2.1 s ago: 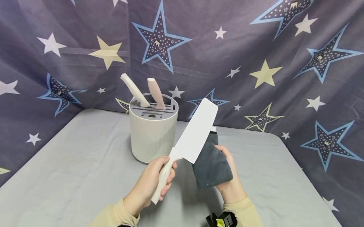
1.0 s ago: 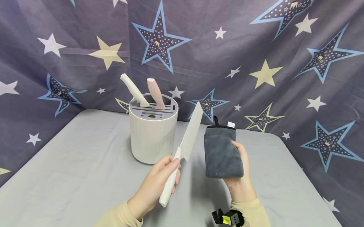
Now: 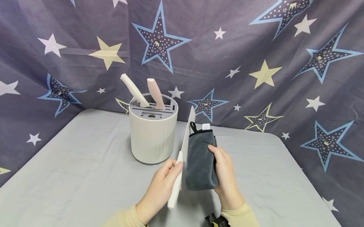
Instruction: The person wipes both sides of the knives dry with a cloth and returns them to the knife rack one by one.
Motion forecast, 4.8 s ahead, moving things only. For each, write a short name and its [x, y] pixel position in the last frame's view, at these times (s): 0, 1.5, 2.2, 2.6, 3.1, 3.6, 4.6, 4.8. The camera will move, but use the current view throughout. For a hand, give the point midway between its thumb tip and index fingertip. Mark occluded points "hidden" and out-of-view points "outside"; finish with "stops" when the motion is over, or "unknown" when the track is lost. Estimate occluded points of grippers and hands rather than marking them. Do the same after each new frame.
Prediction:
white cleaver knife: [184, 149] [184, 150] [183, 145] [182, 142] [184, 144] [186, 146] [192, 146] [192, 144]
dark gray cloth: [201, 160] [193, 165] [192, 170] [189, 176] [191, 173] [195, 166] [200, 162] [199, 167]
left hand: [178, 166] [181, 163] [180, 156] [178, 155] [180, 157] [183, 159] [188, 161] [188, 159]
right hand: [202, 145] [189, 150] [188, 156] [187, 160] [189, 156] [191, 150] [196, 148] [195, 152]

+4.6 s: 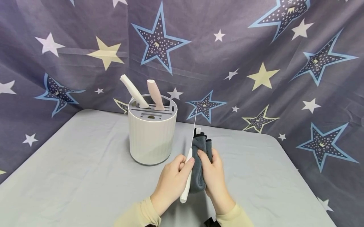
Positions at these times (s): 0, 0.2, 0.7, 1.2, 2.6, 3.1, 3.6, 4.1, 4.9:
white cleaver knife: [191, 148] [191, 145] [193, 144] [191, 147] [201, 148] [198, 146] [190, 142] [191, 142] [196, 142]
dark gray cloth: [199, 163] [198, 168] [201, 170] [215, 160] [226, 157] [230, 157] [219, 158] [206, 162] [201, 168]
left hand: [187, 163] [187, 160] [192, 162] [191, 165] [189, 160] [190, 159] [186, 153] [190, 156] [187, 156]
right hand: [195, 149] [194, 153] [199, 154] [217, 145] [232, 140] [234, 140] [221, 143] [205, 148] [197, 154]

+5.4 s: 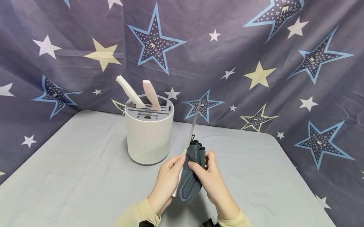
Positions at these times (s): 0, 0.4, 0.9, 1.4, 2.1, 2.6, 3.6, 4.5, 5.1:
white cleaver knife: [188, 141] [183, 147] [186, 145] [191, 148] [192, 149] [187, 146] [184, 152] [196, 151] [197, 148]
dark gray cloth: [192, 172] [188, 182] [193, 177] [198, 170] [198, 169] [192, 175] [193, 179] [207, 164] [221, 155]
left hand: [181, 155] [180, 153] [182, 156] [186, 158] [185, 159] [182, 156] [183, 156] [190, 165] [185, 160]
right hand: [189, 159] [184, 165] [188, 160] [195, 154] [196, 154] [189, 161] [188, 162] [204, 150] [224, 142]

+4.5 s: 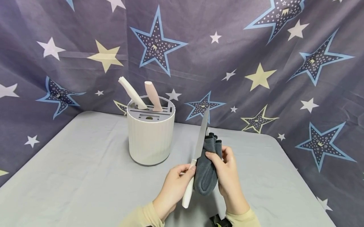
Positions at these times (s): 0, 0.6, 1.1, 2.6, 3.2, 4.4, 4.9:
white cleaver knife: [197, 152] [198, 149] [198, 151] [189, 143] [176, 126] [144, 102] [131, 92]
dark gray cloth: [208, 165] [222, 156] [224, 160] [216, 175] stops
left hand: [191, 166] [186, 161] [185, 160] [180, 154] [164, 136] [119, 100] unknown
right hand: [205, 150] [224, 143] [226, 150] [216, 164] [217, 164] [218, 167] [218, 167]

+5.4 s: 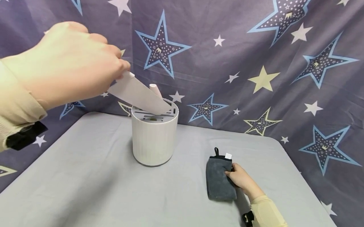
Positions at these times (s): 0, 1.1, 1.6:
white cleaver knife: [126, 87] [148, 101] [148, 110]
left hand: [100, 70] [146, 98] [149, 108]

